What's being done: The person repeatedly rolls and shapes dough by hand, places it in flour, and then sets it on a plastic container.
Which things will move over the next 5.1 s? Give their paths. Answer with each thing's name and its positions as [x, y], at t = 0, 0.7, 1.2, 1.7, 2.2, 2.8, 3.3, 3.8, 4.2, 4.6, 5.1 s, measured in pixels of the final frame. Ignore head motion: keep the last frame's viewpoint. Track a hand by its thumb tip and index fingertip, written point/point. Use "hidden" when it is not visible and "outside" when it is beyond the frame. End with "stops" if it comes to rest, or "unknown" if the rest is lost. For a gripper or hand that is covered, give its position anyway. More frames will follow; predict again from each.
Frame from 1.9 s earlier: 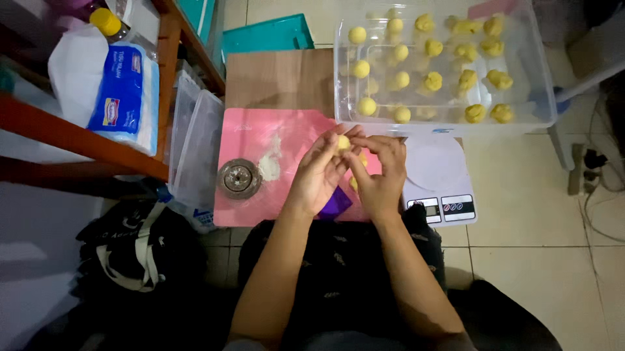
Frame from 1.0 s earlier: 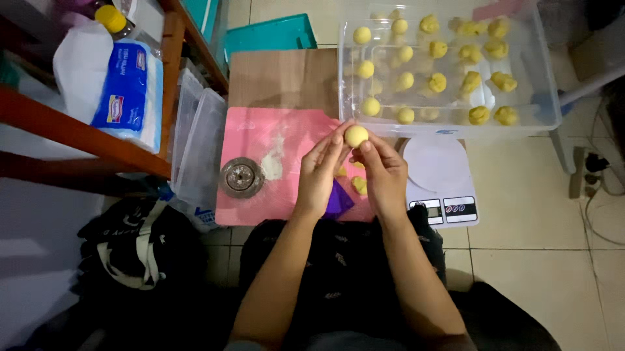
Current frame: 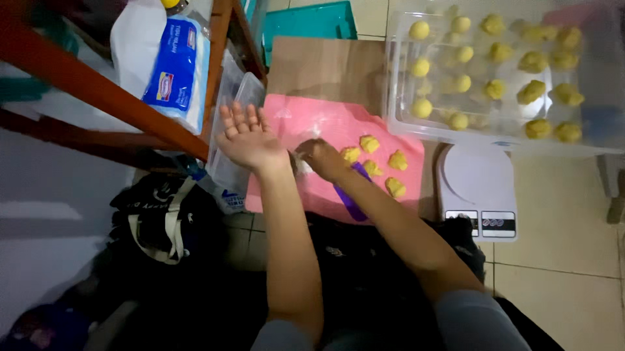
yellow dough ball: [352, 138] [310, 134] [400, 130] [499, 126] stops
yellow dough ball: [494, 90] [494, 90] [494, 90] [494, 90] [490, 93] [381, 130] hidden hidden hidden hidden hidden
left hand: [217, 133]/[222, 109] [230, 126]/[236, 105] [248, 121]/[258, 99] [258, 118]/[269, 99] [271, 113]/[284, 99] [352, 106]/[380, 83] [350, 119]/[380, 101] [339, 118]/[376, 104] [340, 127]/[379, 111] [320, 122]/[370, 103] [331, 120]/[394, 113]
right hand: [300, 155]/[296, 150] [314, 136]/[314, 126] [496, 105]/[500, 91] [501, 118]/[502, 121] [483, 100]/[481, 88] [395, 131]/[392, 115] [348, 159]/[342, 140] [353, 133]/[350, 116] [347, 161]/[344, 142] [341, 163]/[345, 142] [331, 153]/[331, 134]

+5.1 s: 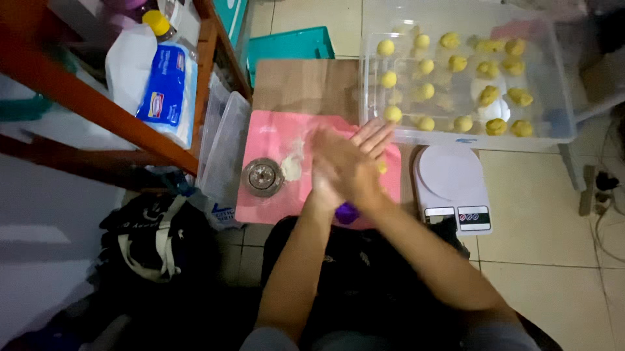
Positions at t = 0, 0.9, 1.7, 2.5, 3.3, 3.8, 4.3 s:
yellow dough ball: hidden hidden hidden hidden [348, 163] [340, 176] [350, 157]
left hand: [312, 124]/[369, 116] [312, 132]/[347, 110] [325, 135]/[363, 116] [307, 129]/[350, 111] [313, 138]/[356, 116] [315, 132]/[351, 112] [388, 135]/[383, 124]
right hand: [314, 154]/[314, 136] [322, 154]/[338, 140] [319, 179]/[323, 165] [326, 173]/[331, 159] [324, 171]/[334, 147] [323, 176]/[329, 155] [318, 183]/[330, 165]

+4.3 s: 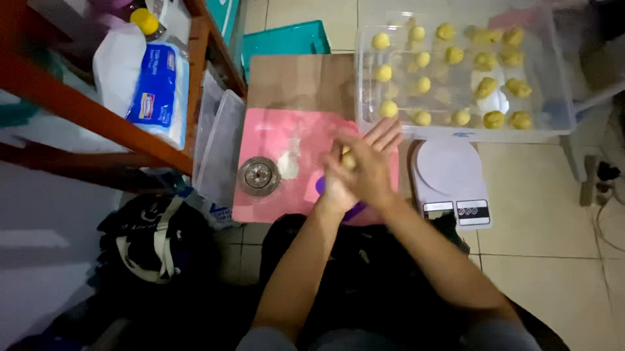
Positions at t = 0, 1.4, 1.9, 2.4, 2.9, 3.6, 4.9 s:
yellow dough ball: [348, 158] [345, 173] [344, 177] [345, 171] [340, 179] [341, 176] [336, 184]
left hand: [386, 134]/[380, 124] [323, 130]/[367, 113] [317, 133]/[357, 113] [330, 126]/[373, 116] [317, 129]/[361, 110] [307, 134]/[354, 111] [309, 127]/[351, 111]

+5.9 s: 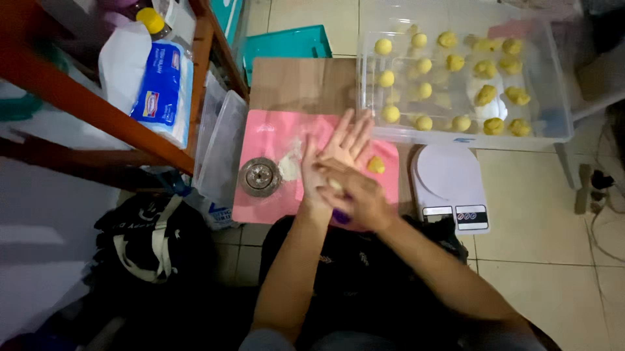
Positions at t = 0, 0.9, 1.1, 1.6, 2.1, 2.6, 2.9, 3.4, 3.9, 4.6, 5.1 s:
yellow dough ball: [336, 184] [342, 171] [331, 164] [341, 170] [377, 143] [371, 140] [369, 139] [360, 144] stops
left hand: [311, 129]/[356, 109] [325, 135]/[360, 110] [305, 124]/[346, 103] [303, 133]/[351, 102] [354, 135]/[370, 124] [368, 137]/[372, 126] [367, 139]/[371, 124] [357, 136]/[365, 127] [362, 136]/[367, 121] [356, 135]/[364, 122] [362, 138]/[367, 122]
right hand: [322, 181]/[328, 160] [318, 171]/[324, 147] [370, 143]/[380, 114] [336, 182]/[340, 150] [371, 155]/[381, 128] [367, 152]/[381, 129] [372, 144]/[378, 136] [389, 143]/[389, 128] [366, 144]/[373, 138] [369, 146]/[376, 135] [364, 145]/[369, 140]

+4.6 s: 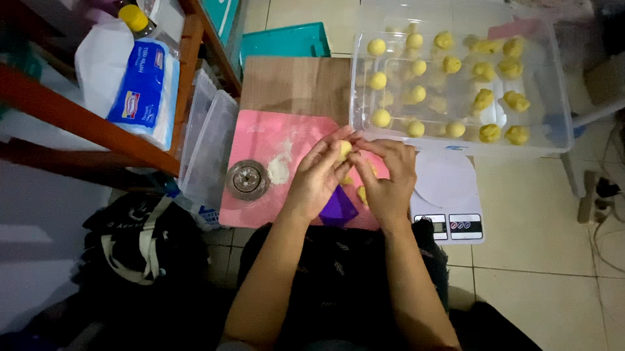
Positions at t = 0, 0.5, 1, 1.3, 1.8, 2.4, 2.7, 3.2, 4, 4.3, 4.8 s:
yellow dough ball: [344, 149] [344, 149] [357, 143] [354, 143] [329, 150] [317, 125] [311, 112] [302, 95] [457, 88] [452, 93] [452, 93]
yellow dough piece: [451, 64] [451, 64] [451, 64] [451, 64] [451, 64] [451, 64] [451, 64] [451, 64] [451, 64] [451, 64] [458, 47]
left hand: [339, 142]/[349, 128] [344, 146]/[352, 129] [335, 144]/[342, 119] [347, 149]/[350, 127] [318, 149]/[334, 133] [180, 140]/[189, 122] [191, 139]/[204, 117] [206, 131]/[215, 112] [228, 119]/[242, 106] [240, 117]/[253, 103] [262, 110]/[279, 100]
right hand: [352, 154]/[360, 143] [347, 153]/[352, 148] [361, 150]/[363, 135] [365, 149]/[372, 133] [351, 154]/[362, 136] [281, 171]/[278, 164] [284, 173]/[281, 169] [327, 102]/[323, 90] [458, 89]/[458, 88] [458, 66]/[460, 60] [456, 44]/[460, 34]

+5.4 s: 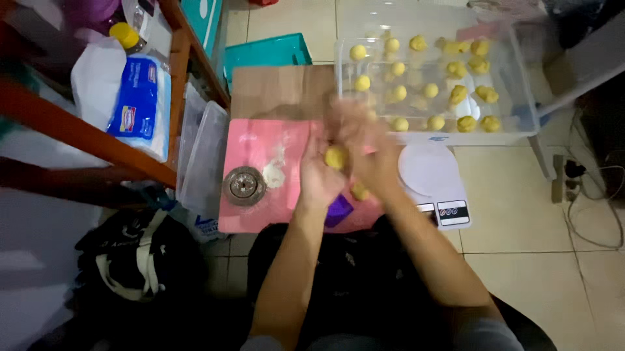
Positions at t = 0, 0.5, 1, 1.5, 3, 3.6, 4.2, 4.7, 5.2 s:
left hand: [310, 121]/[341, 107] [304, 143]/[338, 128] [279, 136]/[311, 112] [277, 136]/[318, 117] [289, 133]/[333, 116] [281, 137]/[321, 117] [292, 139]/[338, 119] [298, 143]/[338, 122] [295, 137]/[335, 122]
right hand: [361, 128]/[356, 106] [303, 140]/[319, 113] [301, 161]/[309, 138] [298, 167]/[300, 158] [300, 184]/[297, 174] [310, 161]/[317, 140] [299, 184]/[299, 171] [306, 172]/[309, 162] [306, 186]/[307, 170]

